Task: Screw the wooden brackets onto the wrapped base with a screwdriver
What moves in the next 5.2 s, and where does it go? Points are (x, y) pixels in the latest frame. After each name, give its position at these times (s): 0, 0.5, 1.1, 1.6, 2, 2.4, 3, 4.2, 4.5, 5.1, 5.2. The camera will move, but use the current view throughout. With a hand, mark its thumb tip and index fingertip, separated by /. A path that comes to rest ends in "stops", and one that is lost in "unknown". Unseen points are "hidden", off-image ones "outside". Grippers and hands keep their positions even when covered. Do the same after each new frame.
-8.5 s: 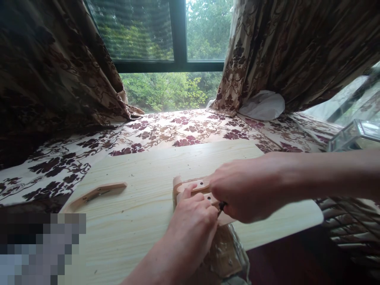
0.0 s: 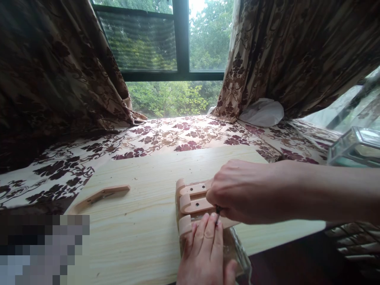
black and red screwdriver: (218, 209) (229, 199) (242, 211) (236, 216) (232, 216) (228, 209) (225, 208) (222, 215) (220, 213) stops
left hand: (234, 256)/(220, 224) (232, 261)/(222, 223) (228, 262)/(220, 222) (232, 264)/(221, 224) (232, 264)/(220, 224) (237, 274)/(221, 225) (237, 274)/(219, 225) (238, 272)/(219, 224) (238, 272)/(220, 225) (238, 276)/(219, 226) (238, 276)/(219, 226)
right hand: (227, 205)/(234, 211) (233, 201)/(234, 202) (239, 209)/(236, 210) (229, 212)/(229, 211) (225, 209)/(225, 208) (219, 204)/(218, 194) (219, 206)/(208, 185) (215, 203)/(215, 201) (214, 206)/(215, 199) (215, 218)/(209, 197) (215, 217)/(208, 195)

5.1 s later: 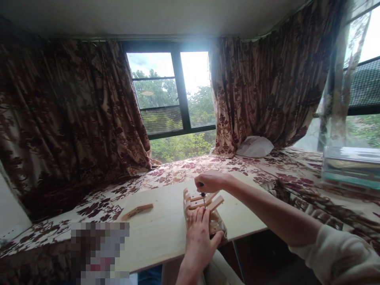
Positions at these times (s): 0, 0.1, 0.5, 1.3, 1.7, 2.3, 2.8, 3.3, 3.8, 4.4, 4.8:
left hand: (218, 233)/(208, 209) (219, 233)/(208, 209) (218, 234)/(208, 209) (219, 233)/(209, 209) (220, 233)/(210, 210) (220, 233)/(209, 210) (221, 246)/(210, 219) (221, 239)/(209, 210) stops

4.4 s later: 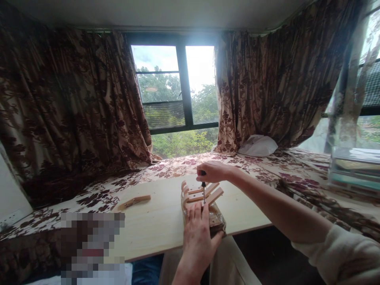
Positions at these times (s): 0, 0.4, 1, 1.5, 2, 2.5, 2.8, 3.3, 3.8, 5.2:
black and red screwdriver: (204, 184) (203, 184) (203, 183) (203, 183) (203, 183) (204, 182) (203, 184) (196, 167) (194, 164) (194, 164)
left hand: (218, 231)/(207, 203) (218, 232)/(207, 204) (218, 231)/(207, 204) (218, 231)/(207, 204) (218, 231)/(207, 203) (218, 232)/(207, 204) (217, 230)/(207, 202) (205, 201)/(199, 182) (195, 192)/(197, 183) (194, 187)/(197, 183)

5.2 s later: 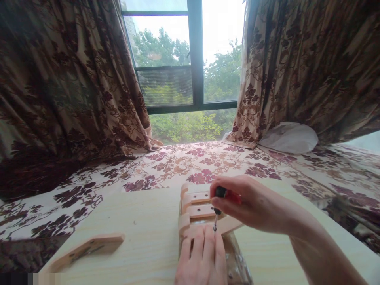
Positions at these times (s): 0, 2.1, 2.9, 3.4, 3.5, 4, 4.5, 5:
black and red screwdriver: (218, 205) (217, 204) (217, 204) (217, 204) (217, 204) (217, 205) (216, 202) (213, 197)
right hand: (215, 200)/(219, 205) (211, 200)/(218, 201) (210, 201)/(222, 202) (210, 202)/(216, 205) (211, 203)/(214, 207) (213, 202)/(217, 206) (211, 198)/(220, 201) (205, 191)/(216, 195)

